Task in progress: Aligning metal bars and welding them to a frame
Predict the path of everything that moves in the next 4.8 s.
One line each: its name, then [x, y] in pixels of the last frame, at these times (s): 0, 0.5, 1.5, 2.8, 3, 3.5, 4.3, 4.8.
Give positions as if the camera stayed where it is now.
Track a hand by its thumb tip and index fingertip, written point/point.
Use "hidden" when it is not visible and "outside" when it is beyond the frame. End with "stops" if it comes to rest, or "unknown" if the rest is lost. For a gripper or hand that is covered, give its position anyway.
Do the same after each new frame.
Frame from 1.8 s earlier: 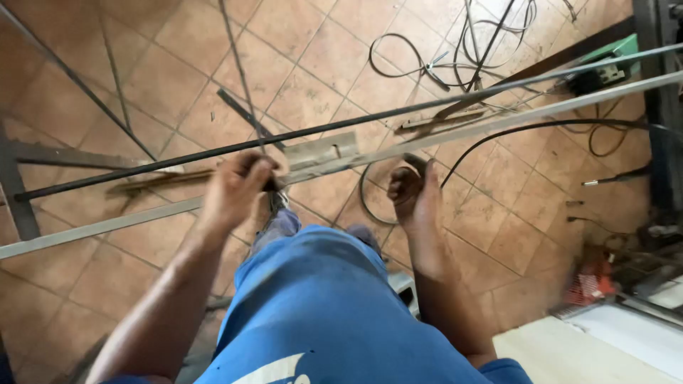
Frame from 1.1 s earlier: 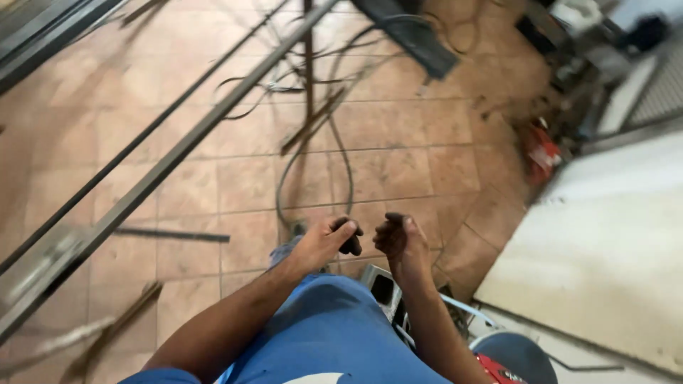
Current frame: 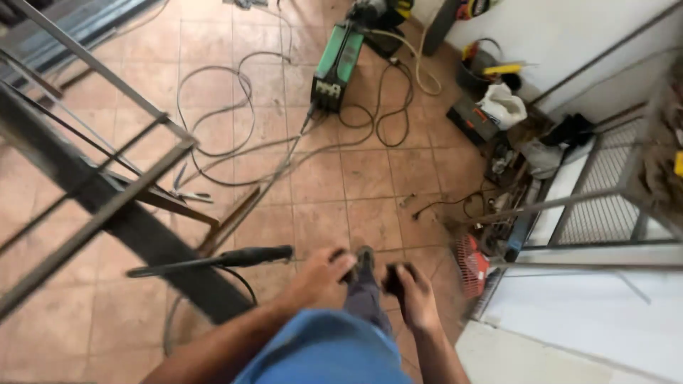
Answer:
left hand: [353, 259]/[352, 269] [363, 119]/[368, 132] outside outside outside outside outside outside
right hand: [400, 266]/[389, 269] [379, 111]/[374, 115] outside outside outside outside outside outside

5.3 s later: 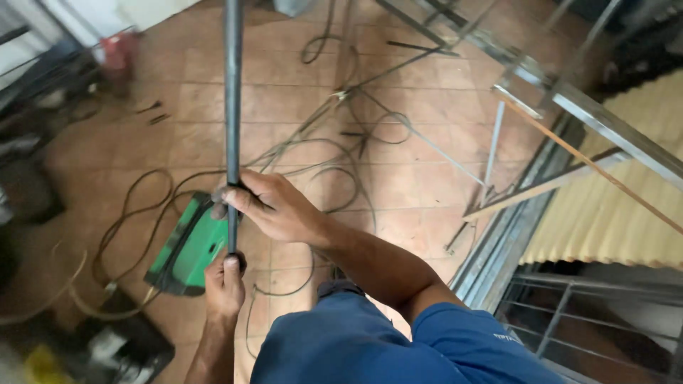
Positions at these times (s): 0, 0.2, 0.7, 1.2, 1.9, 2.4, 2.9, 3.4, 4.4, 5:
long dark round metal rod: [233, 160] [323, 90] [350, 27] outside outside outside outside outside outside outside
left hand: [231, 255]/[241, 274] [276, 192]/[280, 206] [303, 135]/[304, 148] [301, 14]/[310, 46] outside outside/[365, 13] outside outside outside outside
right hand: [227, 192]/[217, 196] [298, 129]/[295, 137] [329, 75]/[318, 81] [315, 57]/[311, 64] [338, 54]/[331, 61] [328, 37]/[325, 39] [354, 9]/[348, 16] [372, 4]/[374, 13] outside/[389, 3] outside/[392, 1]

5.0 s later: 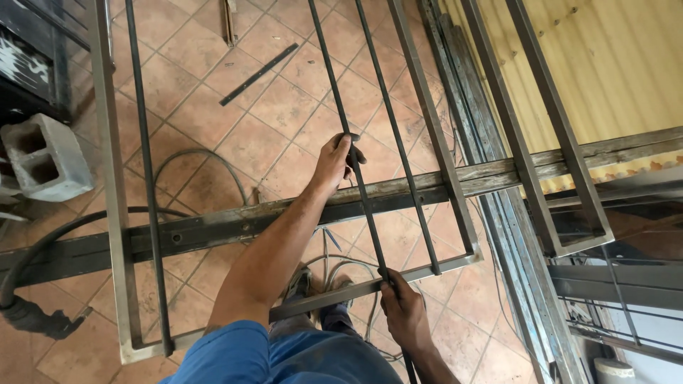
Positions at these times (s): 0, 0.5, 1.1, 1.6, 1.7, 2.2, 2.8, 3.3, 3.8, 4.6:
left hand: [348, 136]/[357, 142] [348, 133]/[358, 136] [354, 144]/[364, 151] [353, 125]/[349, 125] [358, 145]/[363, 157] [351, 143]/[359, 148] stops
right hand: [385, 285]/[378, 273] [382, 281]/[377, 272] [372, 247]/[378, 231] [374, 279]/[389, 251] [382, 297]/[398, 270] [390, 324]/[398, 322] [383, 320]/[391, 317] [388, 312]/[387, 316] [382, 313]/[383, 317] [379, 304]/[387, 307]

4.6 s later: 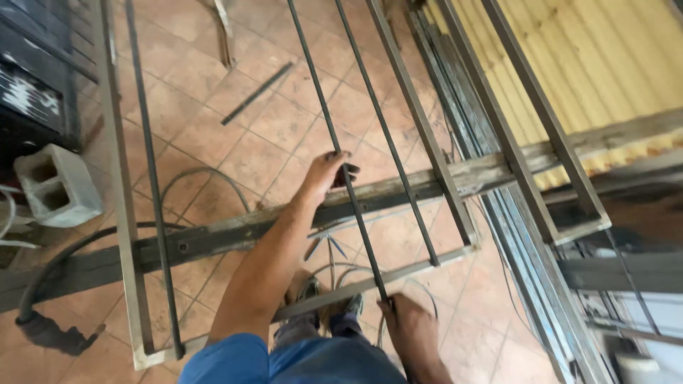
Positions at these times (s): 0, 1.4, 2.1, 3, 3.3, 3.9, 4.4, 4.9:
long dark round metal rod: [333, 137] [333, 140] [340, 118] [340, 118] [340, 118] [340, 118] [340, 118] outside
left hand: [346, 153]/[351, 158] [345, 163]/[348, 169] [269, 334]/[272, 319] outside outside outside outside outside
right hand: [380, 304]/[389, 308] [394, 330]/[396, 325] [304, 356]/[302, 354] outside outside outside outside outside

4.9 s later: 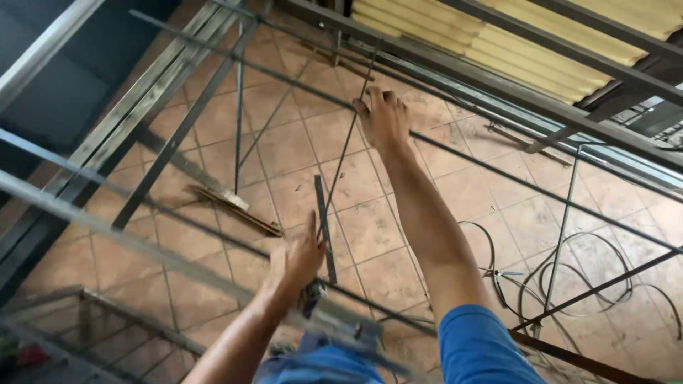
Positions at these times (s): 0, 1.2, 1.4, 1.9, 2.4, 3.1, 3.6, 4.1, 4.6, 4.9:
long dark round metal rod: [411, 134] [434, 147] [452, 152] [452, 152] [452, 152] [399, 131] [372, 116] [383, 126] [388, 122] hidden
left hand: [324, 244]/[312, 211] [330, 250]/[330, 223] [333, 260]/[323, 222] [366, 381]/[375, 363] [368, 267]/[364, 255] [360, 111]/[362, 107] [306, 82]/[311, 91] [336, 101]/[338, 112] [375, 296]/[381, 290] outside
right hand: [355, 103]/[369, 91] [368, 96]/[385, 88] [378, 164]/[390, 138] outside [388, 357]/[389, 354] [368, 218]/[377, 213] [361, 213]/[362, 209] [364, 220]/[374, 215] [363, 334]/[372, 326] outside

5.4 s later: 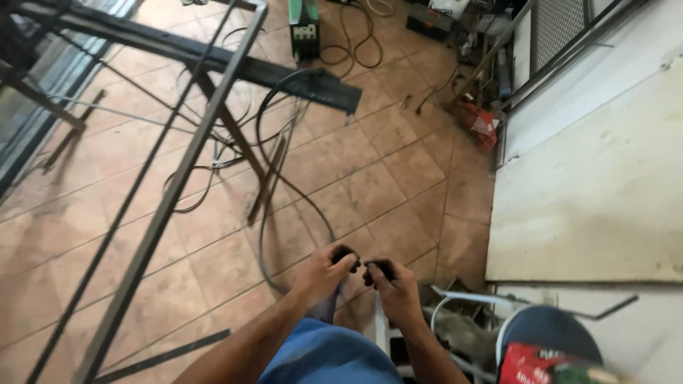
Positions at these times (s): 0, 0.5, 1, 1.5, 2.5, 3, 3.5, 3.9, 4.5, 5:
left hand: [351, 258]/[358, 261] [415, 95]/[419, 102] [393, 2]/[399, 5] outside outside outside outside outside outside outside
right hand: [371, 267]/[365, 265] [432, 109]/[429, 118] outside/[420, 1] outside outside outside outside outside outside outside

